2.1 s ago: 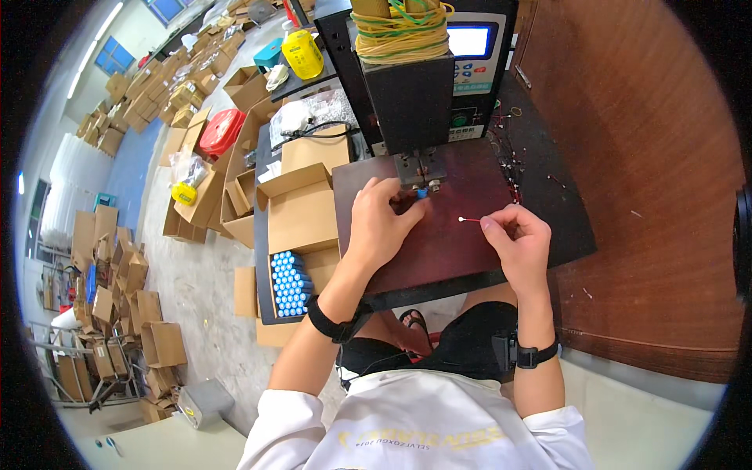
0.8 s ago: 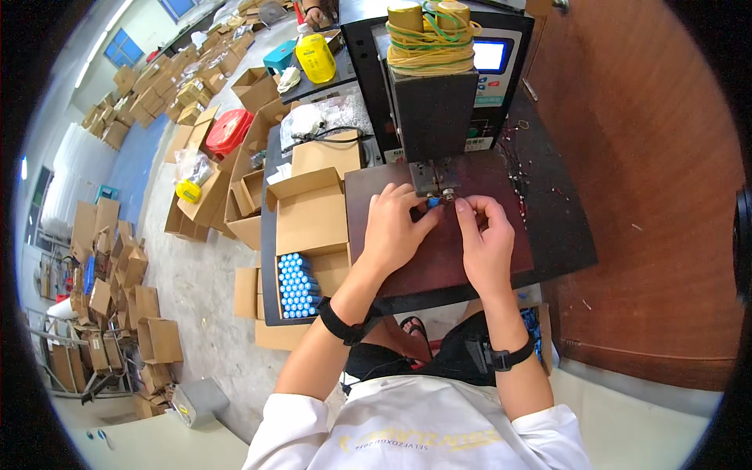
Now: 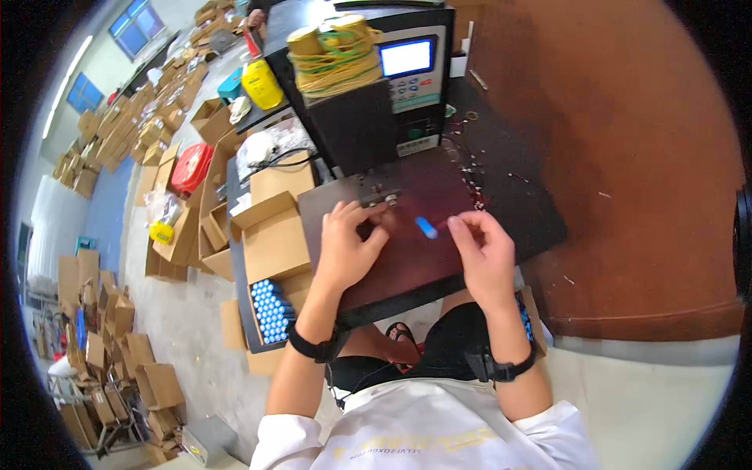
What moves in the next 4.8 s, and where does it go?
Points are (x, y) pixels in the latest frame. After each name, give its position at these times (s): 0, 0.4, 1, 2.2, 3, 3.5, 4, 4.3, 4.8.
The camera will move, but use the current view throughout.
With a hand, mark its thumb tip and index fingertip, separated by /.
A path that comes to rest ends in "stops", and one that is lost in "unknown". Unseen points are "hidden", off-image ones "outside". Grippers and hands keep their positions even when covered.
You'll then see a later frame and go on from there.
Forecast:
blue battery cell: (427, 228) (541, 321) hidden hidden hidden hidden hidden hidden hidden
thin lead wire with metal tab: hidden (521, 173) hidden (453, 219) (442, 200) (441, 200) (438, 199) (437, 200) (421, 208)
left hand: (379, 230)/(381, 211) (373, 228)/(378, 215) (369, 226)/(372, 217) (288, 305)/(284, 303) (380, 222)/(365, 211) (381, 221)/(366, 213) (384, 221)/(372, 204) (385, 222)/(372, 205) (381, 219)/(361, 209)
right hand: (454, 223)/(458, 224) (575, 288)/(576, 289) (509, 181)/(511, 175) (473, 219)/(477, 216) (456, 198)/(463, 200) (454, 200)/(462, 201) (453, 199)/(461, 199) (453, 199)/(460, 198) (442, 204)/(447, 199)

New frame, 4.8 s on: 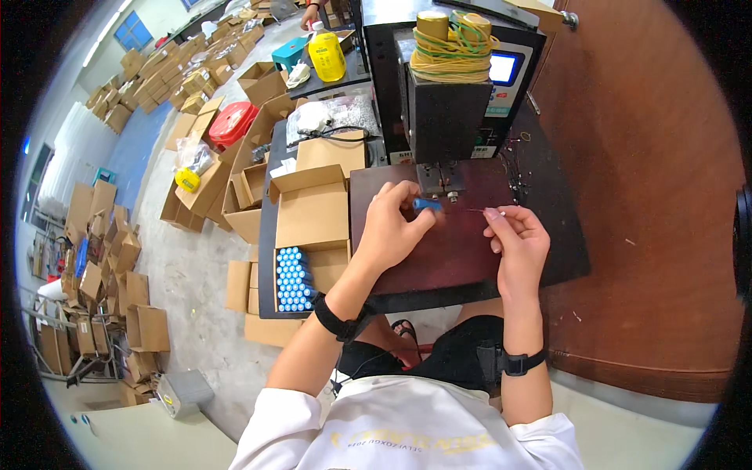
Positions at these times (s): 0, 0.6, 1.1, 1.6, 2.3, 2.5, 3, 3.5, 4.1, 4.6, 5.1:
blue battery cell: (427, 206) (411, 192) (435, 204) (438, 203) (438, 202) (437, 202) (503, 239) hidden hidden hidden hidden
thin lead wire with metal tab: (476, 210) (466, 225) (464, 204) (464, 200) (462, 201) (462, 200) (520, 242) hidden hidden hidden hidden
red lead wire with metal tab: hidden hidden hidden hidden hidden hidden hidden hidden (506, 214) (532, 216) (572, 237)
left hand: (431, 213)/(413, 198) (419, 201)/(415, 189) (439, 215)/(426, 210) (440, 215)/(432, 209) (439, 215)/(432, 207) (438, 214)/(432, 205) (426, 224)/(434, 210) (416, 218)/(425, 205) (412, 215)/(415, 207) (414, 215)/(418, 205) (425, 227)/(431, 214)
right hand: (493, 212)/(499, 209) (473, 221)/(481, 219) (468, 207)/(476, 205) (465, 203)/(473, 201) (463, 205)/(469, 202) (462, 205)/(469, 202) (524, 247)/(530, 244) (563, 293)/(563, 290) (507, 219)/(513, 222) (535, 222)/(539, 220) (566, 249)/(571, 246)

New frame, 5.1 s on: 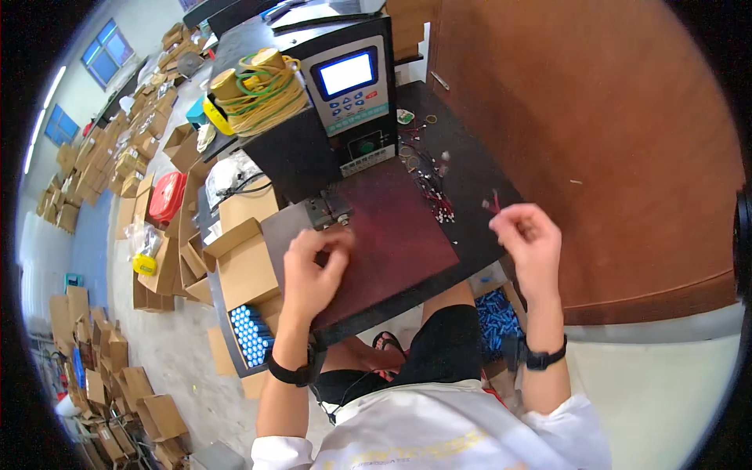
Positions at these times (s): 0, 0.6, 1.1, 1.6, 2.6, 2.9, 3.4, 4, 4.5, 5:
blue battery cell: hidden hidden hidden hidden (291, 290) (319, 262) (343, 225) (345, 222) (336, 230) (344, 226)
red lead wire with metal tab: (495, 208) (415, 283) (420, 278) (415, 279) (421, 207) (417, 199) (417, 194) (414, 195) (396, 208) (376, 208)
left hand: (340, 251)/(343, 237) (388, 296)/(387, 288) (382, 304)/(380, 296) (357, 313)/(352, 308) (281, 300)/(272, 284) (318, 277)/(312, 255) (348, 235)/(335, 232) (349, 233)/(335, 233) (346, 235)/(327, 231) (350, 235)/(340, 223)
right hand: (493, 222)/(497, 217) (418, 294)/(415, 288) (428, 287)/(420, 280) (432, 266)/(431, 258) (433, 203)/(433, 196) (428, 195)/(428, 191) (426, 191)/(428, 188) (425, 191)/(427, 187) (408, 200)/(410, 196) (383, 203)/(383, 200)

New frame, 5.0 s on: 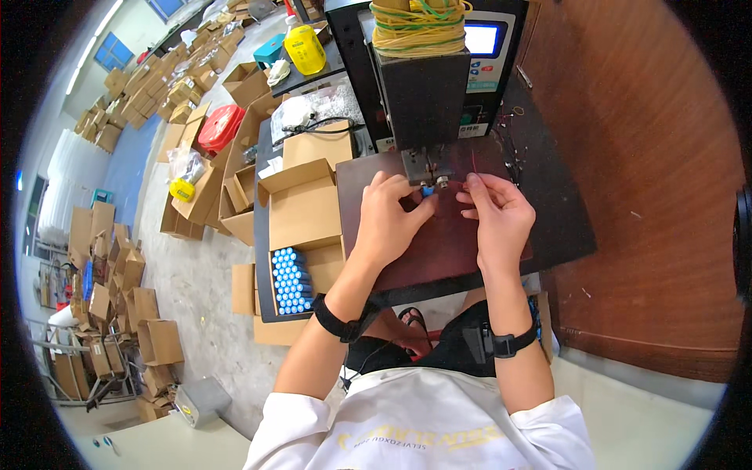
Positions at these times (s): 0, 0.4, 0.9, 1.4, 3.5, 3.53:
blue battery cell: (427, 192) (428, 189) (433, 192) (576, 329) hidden hidden
red lead wire with metal tab: (464, 182) (461, 182) (466, 189) (593, 328) hidden hidden
left hand: (430, 202)/(422, 187) (430, 201)/(425, 186) (433, 205)/(428, 188) (410, 210)/(416, 201) (428, 201)/(414, 192) (427, 201)/(414, 190)
right hand: (474, 179)/(472, 177) (469, 177)/(470, 176) (480, 184)/(480, 180) (603, 321)/(603, 319) (491, 219)/(497, 220) (491, 219)/(497, 220)

